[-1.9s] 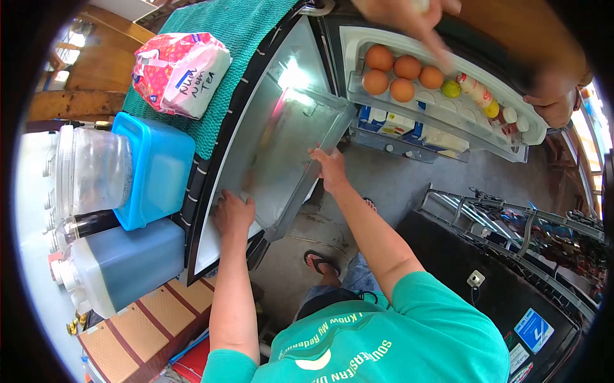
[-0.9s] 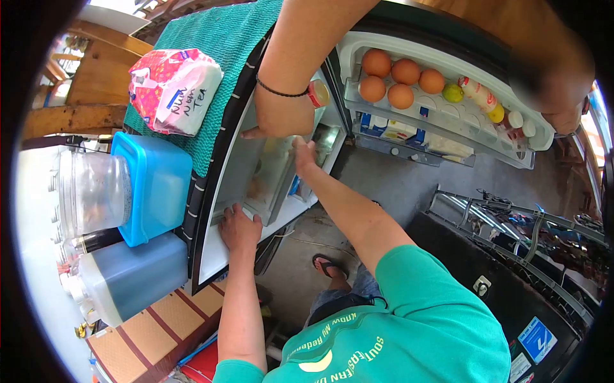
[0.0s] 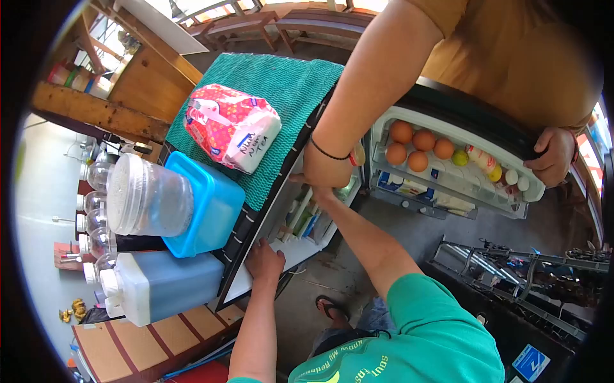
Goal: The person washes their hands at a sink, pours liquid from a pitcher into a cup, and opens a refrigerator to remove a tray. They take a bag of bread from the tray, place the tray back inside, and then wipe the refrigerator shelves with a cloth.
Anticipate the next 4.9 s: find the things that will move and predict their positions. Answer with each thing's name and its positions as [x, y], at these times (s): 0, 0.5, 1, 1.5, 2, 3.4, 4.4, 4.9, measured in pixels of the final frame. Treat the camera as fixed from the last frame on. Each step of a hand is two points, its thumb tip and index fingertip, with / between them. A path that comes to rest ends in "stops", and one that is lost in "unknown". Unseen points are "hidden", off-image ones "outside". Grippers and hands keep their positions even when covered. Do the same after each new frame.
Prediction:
left hand: [278, 252]/[262, 241] [277, 249]/[260, 236] [279, 249]/[261, 235] [279, 252]/[264, 240] [279, 252]/[266, 239] [285, 257]/[269, 243] outside outside
right hand: [315, 157]/[300, 160] [305, 130]/[316, 118] [301, 127]/[305, 121] [304, 123]/[308, 127] [305, 118]/[308, 130] [308, 147]/[316, 146] [304, 304]/[308, 298] [310, 332]/[317, 325]

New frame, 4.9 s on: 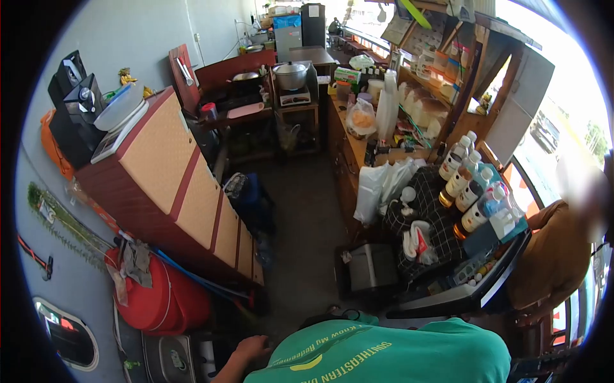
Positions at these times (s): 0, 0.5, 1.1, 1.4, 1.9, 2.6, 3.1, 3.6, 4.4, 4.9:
clear round lidded container: [501, 194] [501, 194] [501, 194] [511, 210] [518, 201] [397, 91] [286, 143] [276, 139] [246, 142] [228, 132]
blue square lidded container: [499, 222] [499, 222] [499, 222] [499, 222] [499, 215] [554, 192] [370, 156] [306, 136] [262, 102] [226, 96]
left hand: [272, 348]/[267, 336] [288, 292]/[287, 291] [517, 165]/[524, 157] [526, 217]/[519, 193] [528, 206]/[528, 184] [391, 83]/[389, 57] [286, 130]/[281, 118] [277, 127]/[269, 120] [248, 131]/[239, 129] [230, 121]/[219, 124]
right hand: [395, 331]/[397, 331] [366, 281]/[365, 285] [514, 248]/[511, 249] [505, 229]/[500, 235] [504, 227]/[498, 229] [559, 212]/[560, 211] [395, 167]/[395, 164] [318, 132]/[317, 136] [270, 96]/[270, 100] [231, 90]/[230, 94]

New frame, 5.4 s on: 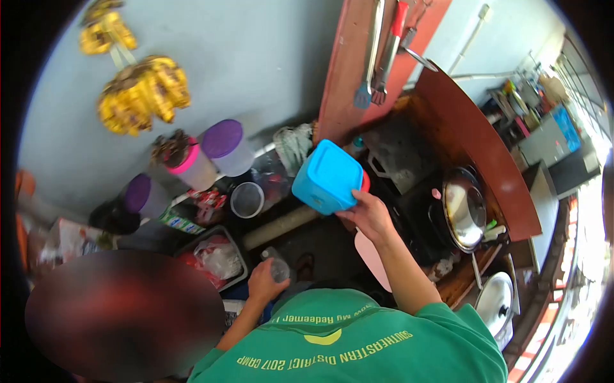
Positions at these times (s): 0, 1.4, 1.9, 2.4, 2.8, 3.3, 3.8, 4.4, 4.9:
clear round lidded container: [281, 271] hidden hidden hidden hidden hidden [392, 240] stops
blue square lidded container: [327, 178] [409, 213] [391, 215] [389, 219] [382, 219] [372, 202] [305, 142] [286, 115] [294, 120]
green checked cloth: [294, 146] [294, 146] [296, 149] [301, 149] [308, 128] [272, 76] [189, 213] [203, 224] [281, 191]
left hand: [286, 278]/[270, 256] [292, 157]/[289, 163] [285, 164]/[283, 166] [290, 118]/[291, 125] [294, 89]/[294, 91] [210, 71]/[225, 51] [109, 214]/[116, 225] [149, 258]/[155, 258] [264, 137]/[288, 135]
right hand: [358, 186]/[348, 183] [425, 238]/[417, 233] [409, 240]/[402, 236] [408, 243]/[403, 240] [403, 242]/[397, 240] [396, 221]/[388, 216] [318, 148]/[316, 152] [283, 125]/[285, 134] [274, 238]/[257, 222]

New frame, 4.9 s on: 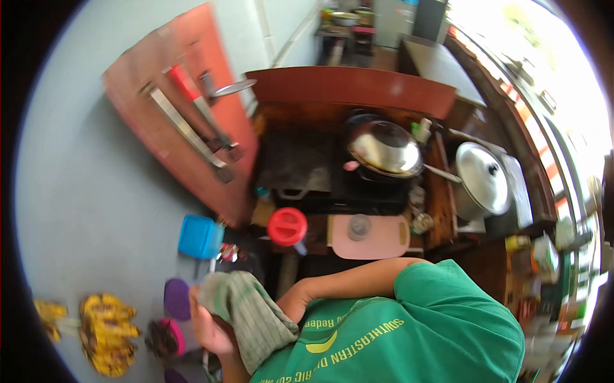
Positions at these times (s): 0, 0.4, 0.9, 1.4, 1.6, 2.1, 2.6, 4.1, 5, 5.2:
green checked cloth: [245, 314] [390, 248] [467, 276] [485, 321] [479, 351] outside outside hidden hidden hidden
left hand: [193, 306]/[203, 285] [330, 272]/[341, 260] [461, 305]/[459, 301] [481, 309]/[481, 308] [495, 337]/[498, 335] outside outside unknown
right hand: [280, 337]/[259, 337] [419, 220]/[399, 217] [464, 277]/[463, 262] [488, 319]/[488, 316] [484, 347]/[483, 345] outside outside unknown

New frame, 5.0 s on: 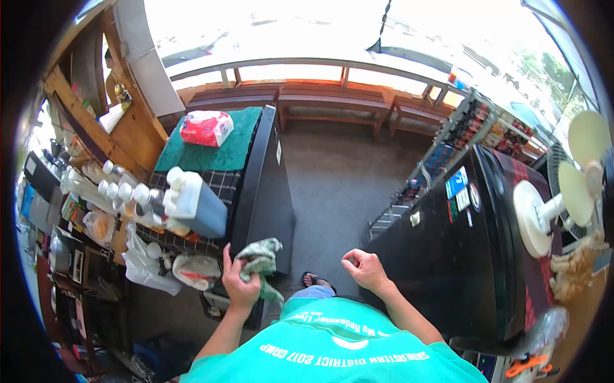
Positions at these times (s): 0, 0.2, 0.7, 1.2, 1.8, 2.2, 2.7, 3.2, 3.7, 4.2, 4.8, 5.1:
black refrigerator door with shelves: [267, 196] [267, 196] [267, 196] [286, 186] [322, 168] [321, 165] [325, 167] [332, 168] stops
green checked cloth: [260, 263] [258, 258] [264, 259] [285, 270] [253, 259] [304, 262] [230, 196] [202, 211] [222, 212] [216, 222] [214, 214] [206, 214]
translucent grey freezer door: hidden hidden hidden hidden [249, 192] [286, 171] [296, 160] stops
left hand: [252, 269]/[248, 260] [251, 264]/[247, 257] [256, 265]/[249, 258] [279, 267]/[274, 263] [254, 235]/[246, 232] [295, 257]/[287, 253] [230, 214]/[216, 211] [207, 211]/[202, 211] [227, 215]/[222, 213] [219, 225]/[216, 227] [224, 214]/[219, 217] [216, 216]/[214, 220]
right hand: [344, 261]/[346, 258] [332, 229]/[334, 228] [253, 204]/[244, 192] [314, 214]/[297, 204] [368, 151]/[363, 129] [374, 136]/[370, 122] [373, 133]/[371, 118] stops

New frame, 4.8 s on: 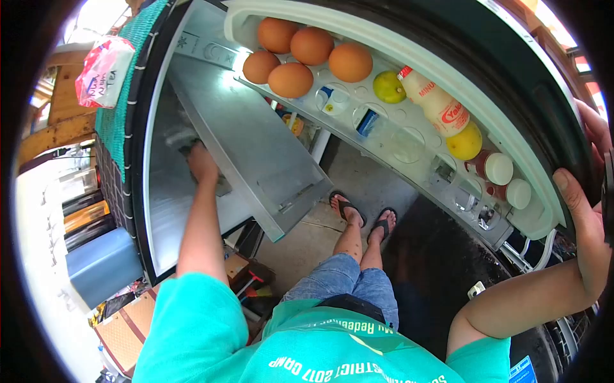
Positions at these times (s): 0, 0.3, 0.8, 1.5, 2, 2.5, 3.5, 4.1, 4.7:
black refrigerator door with shelves: [413, 101] [413, 100] [416, 100] [410, 102] [407, 107] [408, 105] [409, 85] [403, 87] [411, 85]
green checked cloth: [192, 146] [186, 142] [188, 154] [187, 145] [182, 142] [193, 154] [221, 180] [227, 176] [225, 174]
left hand: [206, 143]/[203, 144] [199, 144]/[199, 145] [202, 161]/[201, 158] [203, 153]/[200, 150] [186, 139]/[180, 133] [201, 164]/[198, 161] [200, 170]/[197, 167] [197, 151]/[194, 142] [197, 147]/[195, 145]
right hand: [557, 166]/[576, 102] [555, 174]/[574, 109] [559, 175]/[580, 109] [554, 181]/[576, 115] [548, 187]/[571, 117] [550, 189]/[575, 123] [565, 167]/[575, 120] [562, 171]/[570, 119] [566, 182]/[584, 125]

